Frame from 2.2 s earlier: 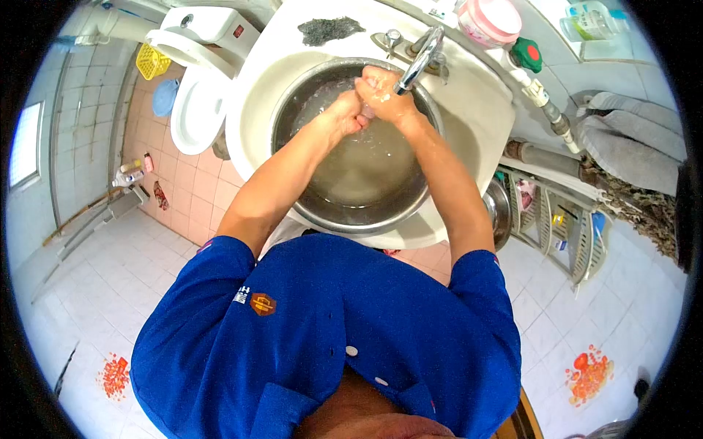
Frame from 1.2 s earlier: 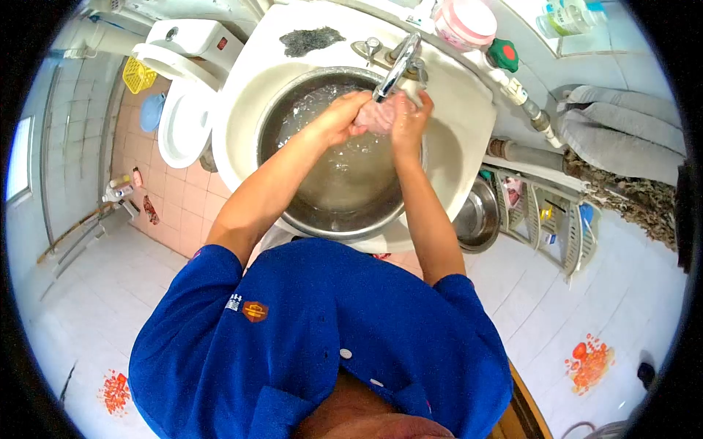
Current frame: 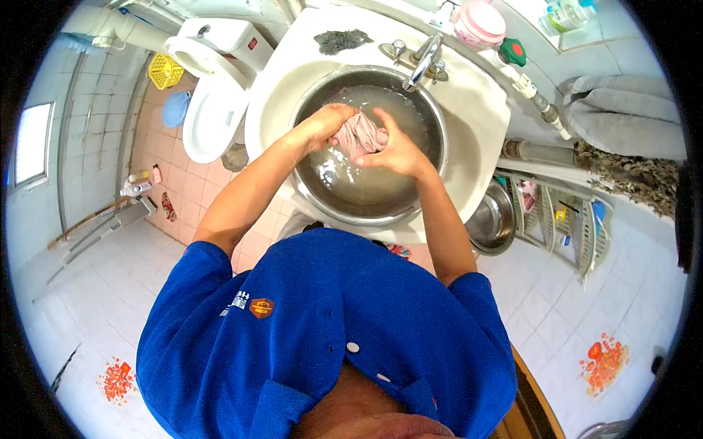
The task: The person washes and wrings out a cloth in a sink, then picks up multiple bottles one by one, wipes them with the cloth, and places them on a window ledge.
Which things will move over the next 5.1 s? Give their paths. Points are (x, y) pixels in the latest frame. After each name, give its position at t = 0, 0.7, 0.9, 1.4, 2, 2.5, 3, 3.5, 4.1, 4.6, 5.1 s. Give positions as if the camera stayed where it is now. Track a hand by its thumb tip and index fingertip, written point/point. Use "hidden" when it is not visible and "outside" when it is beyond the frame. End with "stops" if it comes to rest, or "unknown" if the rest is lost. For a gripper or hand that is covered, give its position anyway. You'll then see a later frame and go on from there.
pink cloth: (359, 136) (316, 162) (332, 161) (350, 188) (354, 147) (347, 161) (359, 194) (350, 152) (357, 174) (358, 234) (354, 168)
left hand: (356, 111)/(362, 121) (311, 133)/(339, 120) (346, 141)/(344, 136) (331, 168)/(369, 151) (357, 168)/(357, 164) (353, 179)/(351, 174) (341, 177)/(374, 168) (354, 159)/(351, 151) (326, 191)/(350, 138) (347, 213)/(385, 207) (346, 175)/(349, 162)
right hand: (359, 157)/(368, 120) (315, 170)/(307, 171) (312, 172)/(313, 172) (339, 191)/(347, 197) (357, 147)/(358, 138) (352, 165)/(347, 151) (344, 194)/(359, 191) (355, 154)/(357, 149) (355, 191)/(357, 198) (359, 243)/(358, 243) (351, 171)/(359, 174)

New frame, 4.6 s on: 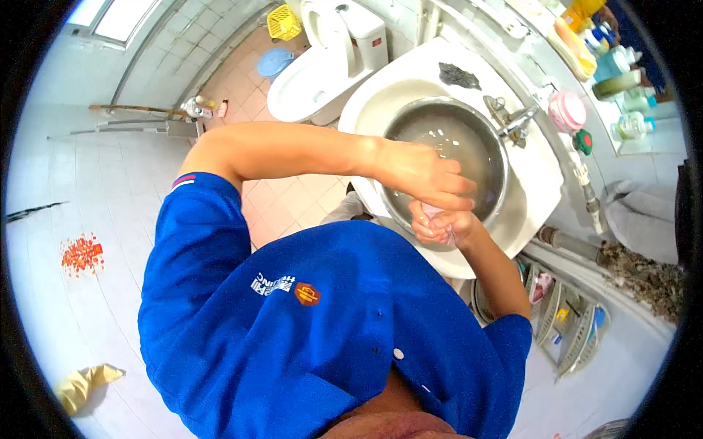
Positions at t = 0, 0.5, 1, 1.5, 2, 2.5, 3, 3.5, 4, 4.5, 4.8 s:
pink cloth: (435, 215) (427, 180) (428, 172) (429, 177) (408, 156) (219, 106) (160, 120) (144, 92) (142, 98) (131, 91) (113, 83)
left hand: (432, 196)/(465, 203) (419, 182)/(425, 174) (428, 177)/(433, 170) (428, 195)/(430, 191) (396, 150)/(405, 150) (197, 108)/(213, 94) (149, 131)/(156, 121) (158, 112)/(167, 119) (135, 102)/(133, 103) (120, 96)/(121, 99) (105, 88)/(104, 88)
right hand: (438, 219)/(430, 224) (425, 181)/(428, 188) (429, 173)/(435, 172) (429, 177)/(435, 175) (411, 170)/(417, 139) (231, 123)/(235, 110) (164, 111)/(163, 100) (145, 84)/(140, 81) (140, 84)/(140, 83) (134, 77)/(138, 75) (119, 62)/(121, 58)

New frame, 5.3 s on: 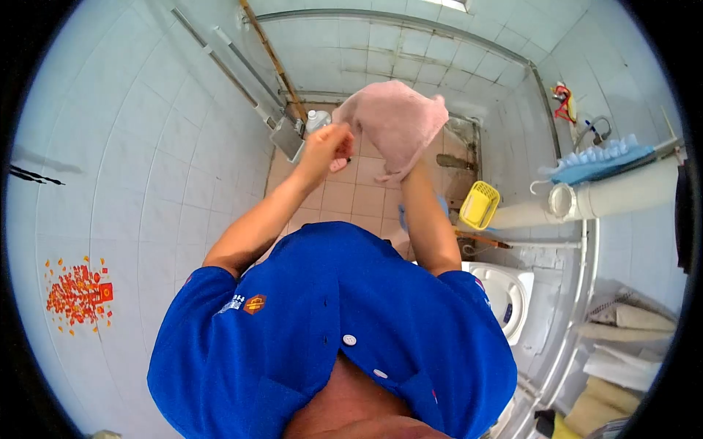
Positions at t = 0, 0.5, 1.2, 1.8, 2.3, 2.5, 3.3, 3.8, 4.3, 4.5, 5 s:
pink cloth: (393, 123) (361, 128) (295, 59) (338, 128) (332, 92) (343, 104) (386, 109) (379, 118) (406, 114) (391, 115) (409, 104)
left hand: (350, 132)/(359, 140) (400, 124)/(388, 89) (325, 78)/(319, 65) (294, 31)/(339, 23) (359, 86)/(377, 84) (362, 84)/(366, 64) (412, 98)/(414, 99) (378, 99)/(372, 99) (343, 74)/(349, 74) (322, 79)/(327, 74) (408, 88)/(410, 63)
right hand: (379, 111)/(367, 99) (383, 53)/(357, 50) (357, 63)/(348, 56) (338, 94)/(328, 88) (340, 71)/(339, 62) (370, 27)/(348, 29) (413, 54)/(412, 54) (399, 124)/(397, 112) (442, 122)/(449, 104) (437, 123)/(442, 110) (430, 92)/(414, 84)

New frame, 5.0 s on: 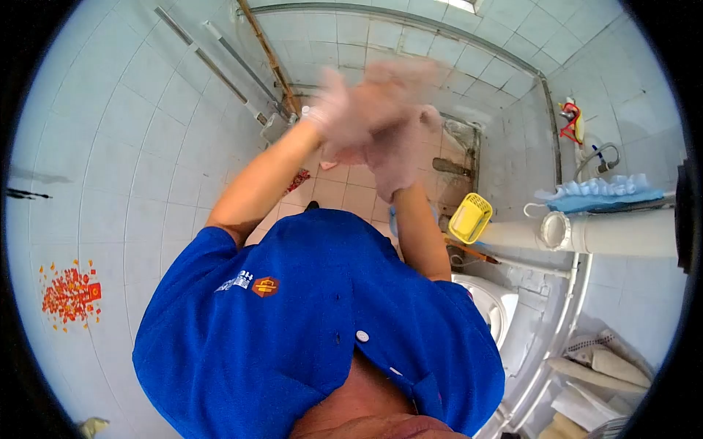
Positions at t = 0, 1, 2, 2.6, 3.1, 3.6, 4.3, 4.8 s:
pink cloth: (384, 126) (342, 67) (404, 7) (403, 103) (374, 150) (371, 150) (416, 116) (464, 69)
pink bottle with black cap: (328, 165) (328, 165) (328, 165) (328, 165) (328, 165) (337, 159) (403, 110) (443, 62)
left hand: (384, 108)/(389, 78) (320, 70)/(328, 73) outside (326, 120)/(322, 118) (332, 166)/(328, 151) (337, 166)/(333, 154) (400, 121)/(401, 100) (430, 79)/(430, 55)
right hand: (411, 113)/(395, 102) (367, 34)/(349, 26) outside (390, 100)/(397, 102) (369, 146)/(374, 147) (369, 148)/(372, 148) (399, 108)/(405, 104) (465, 48)/(457, 47)

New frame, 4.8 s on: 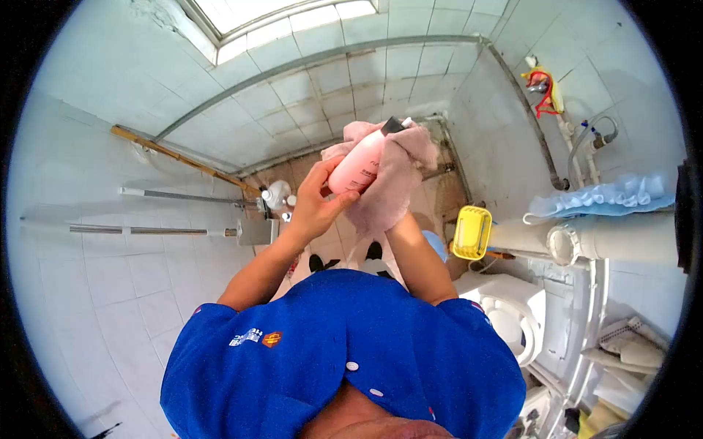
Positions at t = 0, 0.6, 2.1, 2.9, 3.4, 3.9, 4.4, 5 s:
pink cloth: (392, 178) (340, 142) (312, 88) (363, 60) (344, 48) (309, 60) (301, 39) (287, 38)
pink bottle with black cap: (361, 161) (313, 111) (260, 66) (332, 53) (301, 64) (273, 65) (277, 69) (277, 41)
left hand: (356, 200)/(341, 159) (321, 172)/(295, 129) (275, 55)/(266, 47) (354, 68)/(330, 34) (310, 75)/(316, 46) (277, 76)/(286, 54) (270, 82)/(294, 67) (283, 48)/(277, 31)
right hand: (381, 138)/(368, 141) (302, 135)/(306, 120) (290, 71)/(291, 69) (336, 53)/(342, 35) (317, 45)/(313, 32) (286, 50)/(287, 39) (276, 49)/(276, 38) (275, 35)/(284, 15)

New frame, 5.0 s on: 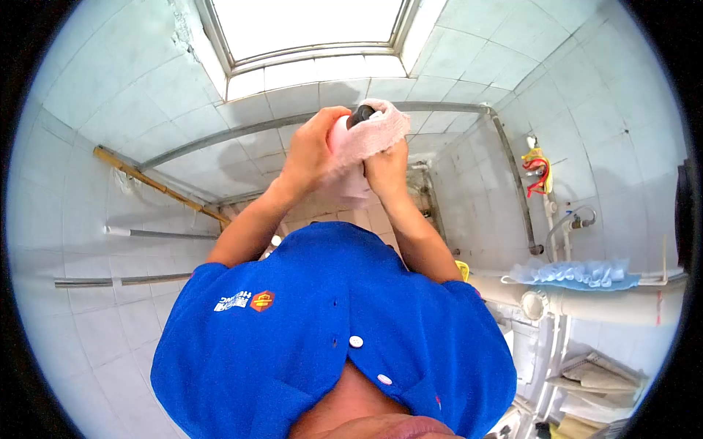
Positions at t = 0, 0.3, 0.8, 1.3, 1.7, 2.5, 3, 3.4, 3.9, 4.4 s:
pink cloth: (370, 143) (353, 155) (331, 160) (352, 177) (411, 102) (304, 71) (258, 109) (416, 116) (467, 144) (460, 142)
pink bottle with black cap: (347, 132) (346, 133) (316, 126) (325, 121) (337, 110) (250, 141) (238, 150) (321, 68) (403, 48) (413, 42)
left hand: (356, 147)/(349, 117) (353, 148)/(344, 119) (349, 145)/(329, 114) (340, 141)/(327, 107) (347, 115)/(329, 97) (261, 145)/(246, 128) (247, 151)/(234, 136) (327, 74)/(312, 63) (407, 50)/(394, 41) (415, 14)/(400, 8)
right hand: (357, 134)/(367, 107) (363, 132)/(366, 115) (334, 149)/(332, 136) (326, 174)/(341, 152) (397, 88)/(396, 87) (285, 66)/(284, 66) (267, 81)/(255, 90) (395, 97)/(399, 98) (466, 127)/(460, 132) (458, 118)/(449, 128)

